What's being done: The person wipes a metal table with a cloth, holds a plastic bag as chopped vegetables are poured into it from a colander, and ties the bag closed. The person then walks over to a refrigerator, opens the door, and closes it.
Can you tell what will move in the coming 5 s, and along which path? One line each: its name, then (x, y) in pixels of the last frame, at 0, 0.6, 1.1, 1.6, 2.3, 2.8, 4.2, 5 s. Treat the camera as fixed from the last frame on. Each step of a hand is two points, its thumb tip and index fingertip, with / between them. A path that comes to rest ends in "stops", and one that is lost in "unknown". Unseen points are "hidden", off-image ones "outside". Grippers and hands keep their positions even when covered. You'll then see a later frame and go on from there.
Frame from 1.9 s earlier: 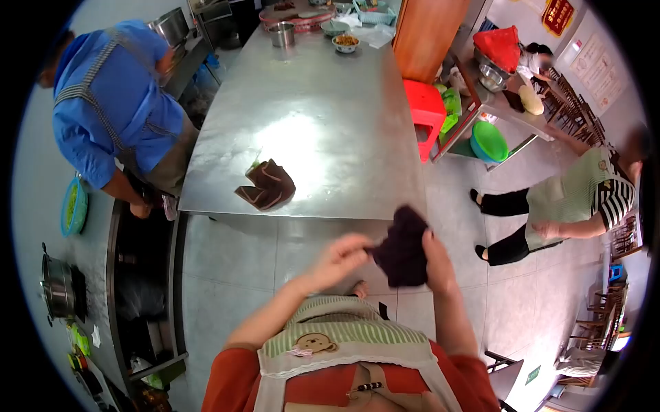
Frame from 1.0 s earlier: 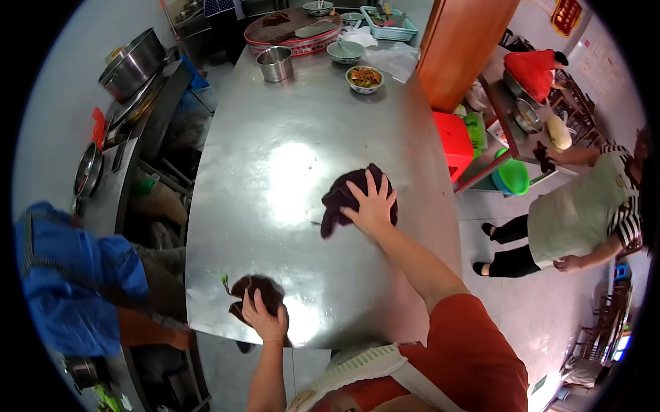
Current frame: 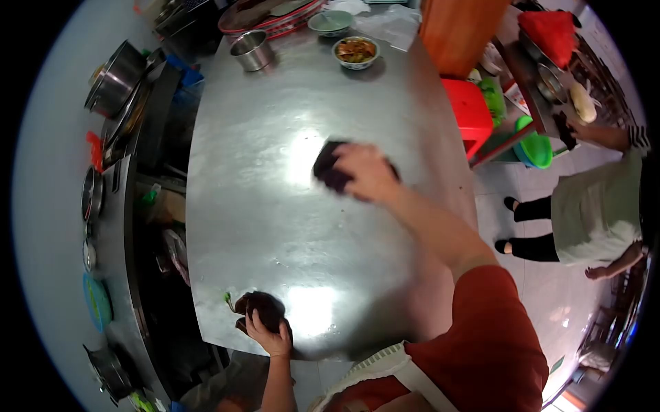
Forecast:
dark purple cloth: (351, 169) (449, 324) (472, 277) (452, 244) (389, 184) (365, 102) (389, 85) (339, 189)
clear plastic bag: (392, 26) (392, 26) (392, 26) (392, 26) (392, 26) (392, 26) (428, 231) (511, 302)
left hand: (277, 321)/(253, 310) (315, 343)/(290, 341) (485, 273)/(467, 258) (456, 233)/(432, 226) (399, 164)/(371, 160) (359, 88)/(337, 89) (485, 229)/(436, 247) (575, 346)/(544, 366)
right hand: (358, 173)/(355, 156) (439, 339)/(451, 313) (472, 294)/(465, 270) (456, 248)/(437, 237) (403, 186)/(376, 171) (409, 29)/(402, 23) (413, 114)/(389, 97) (340, 169)/(330, 181)

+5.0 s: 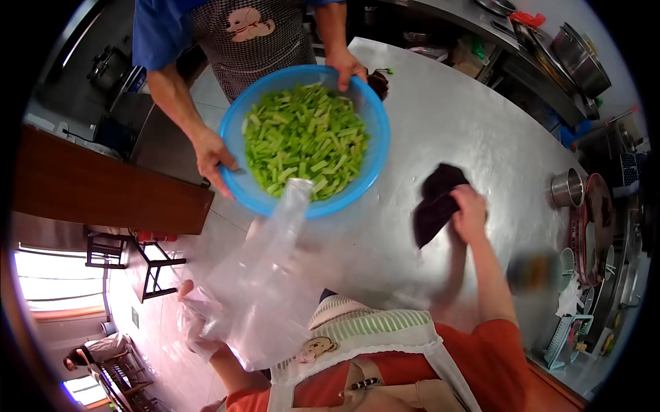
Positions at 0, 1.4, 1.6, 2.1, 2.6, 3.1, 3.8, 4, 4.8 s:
dark purple cloth: (441, 201) (470, 246) stops
clear plastic bag: (258, 294) (302, 243) (310, 246) (318, 256) (330, 250) (329, 259) (306, 272) (297, 274) (328, 255)
left hand: (179, 314)/(182, 280) (182, 275)/(181, 247) (172, 257)/(175, 237) (253, 277)/(272, 270) (266, 258)/(269, 253) (247, 257)/(253, 251) (255, 278)/(258, 254) (248, 278)/(257, 263) (249, 260)/(259, 257)
right hand: (455, 210)/(451, 195) (310, 280)/(314, 261) (330, 296)/(331, 280) (303, 333)/(274, 316) (360, 336)/(393, 303) (333, 298)/(331, 294) (265, 302)/(260, 298) (275, 304)/(271, 296) (317, 331)/(338, 309)

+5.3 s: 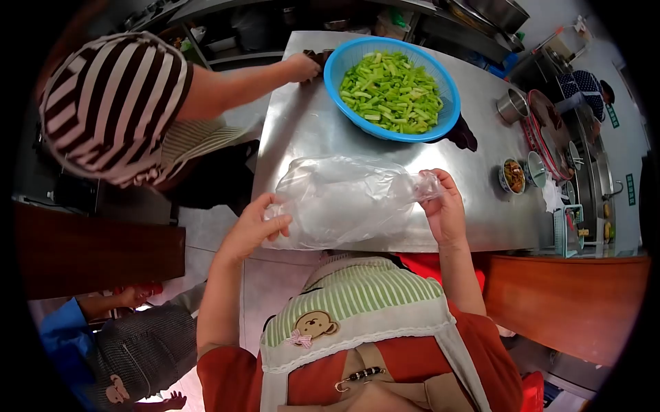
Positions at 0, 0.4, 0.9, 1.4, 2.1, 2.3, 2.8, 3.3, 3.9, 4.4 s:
clear plastic bag: (345, 201) (326, 203) (342, 192) (378, 193) (385, 149) (388, 136) (375, 140) (374, 140) (375, 147) (365, 147)
left hand: (288, 220)/(286, 212) (218, 189)/(235, 181) (259, 186)/(283, 163) (318, 167)/(313, 157) (311, 121)/(315, 116) (298, 113)/(303, 110) (289, 102)/(295, 101) (292, 102)/(294, 102) (296, 108)/(298, 109) (299, 111)/(299, 111)
right hand: (434, 183)/(429, 174) (426, 184)/(415, 175) (410, 181)/(403, 174) (455, 168)/(442, 163) (461, 115)/(450, 102) (461, 78)/(447, 71) (433, 74)/(429, 69) (435, 82)/(431, 72) (440, 89)/(436, 80) (447, 97)/(442, 86)

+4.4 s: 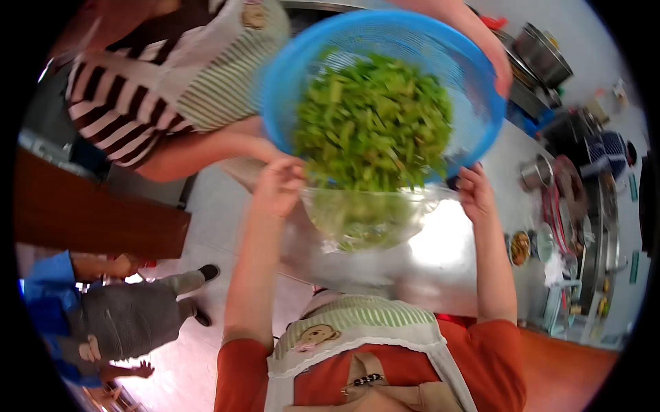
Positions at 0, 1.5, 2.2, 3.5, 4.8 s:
clear plastic bag: (363, 218) (377, 242) (375, 242) (389, 239) (380, 235)
left hand: (302, 162)/(303, 162) (303, 192)/(303, 180) (303, 199)/(307, 177) (320, 217)/(314, 179) (313, 204)/(313, 176)
right hand: (473, 180)/(472, 163) (477, 220)/(476, 197) (470, 221)/(473, 198) (480, 230)/(485, 201) (482, 221)/(482, 203)

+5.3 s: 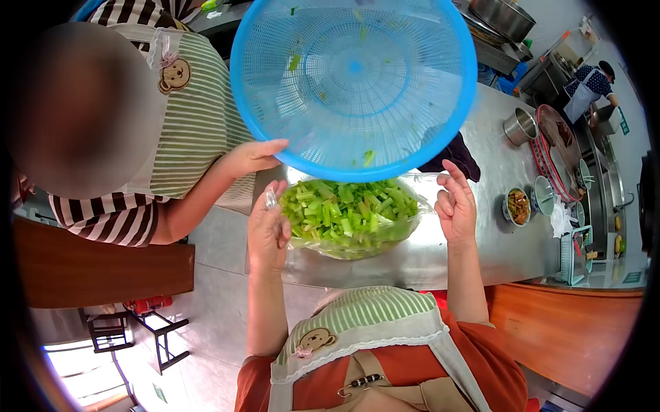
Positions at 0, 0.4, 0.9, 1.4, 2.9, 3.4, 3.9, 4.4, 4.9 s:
clear plastic bag: (351, 218) (372, 222) (386, 227) (363, 217) (356, 229) (365, 225) (370, 232) (395, 233) (365, 241)
left hand: (277, 204)/(276, 185) (332, 199)/(337, 173) (295, 186)/(309, 144) (297, 199)/(311, 172) (318, 222)/(316, 211) (336, 224)/(304, 192) (306, 212)/(307, 207) (302, 225)/(311, 212) (298, 226)/(311, 215)
right hand: (451, 180)/(447, 164) (474, 189)/(471, 172) (511, 172)/(505, 139) (475, 183)/(472, 158) (447, 219)/(445, 205) (439, 221)/(437, 208) (449, 222)/(450, 203) (472, 229)/(476, 201) (461, 222)/(470, 192)

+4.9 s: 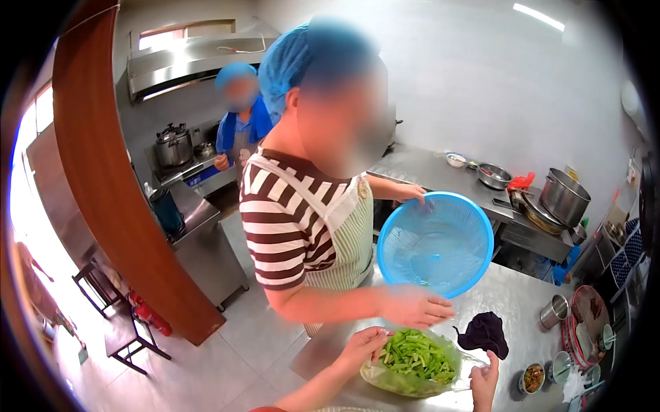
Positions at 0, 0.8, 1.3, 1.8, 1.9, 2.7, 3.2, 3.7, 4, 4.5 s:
clear plastic bag: (412, 364) (393, 370) (410, 372) (402, 364) (419, 366) (433, 386) (398, 378) (393, 376) (393, 377) (399, 380)
left hand: (387, 336)/(393, 335) (379, 330)/(386, 332) (394, 342)/(403, 341) (411, 369)/(423, 354) (420, 373)/(427, 358) (424, 371)/(425, 366) (412, 370)/(412, 369) (420, 401)/(418, 398) (426, 376)/(425, 372) (397, 384)/(405, 358)
right hand: (476, 370)/(488, 352) (466, 366)/(473, 351) (457, 368)/(463, 352) (430, 378)/(437, 350) (421, 376)/(433, 348) (415, 385)/(430, 364) (415, 385)/(411, 382) (411, 377)/(410, 366) (395, 391)/(398, 377) (407, 377)/(399, 378)

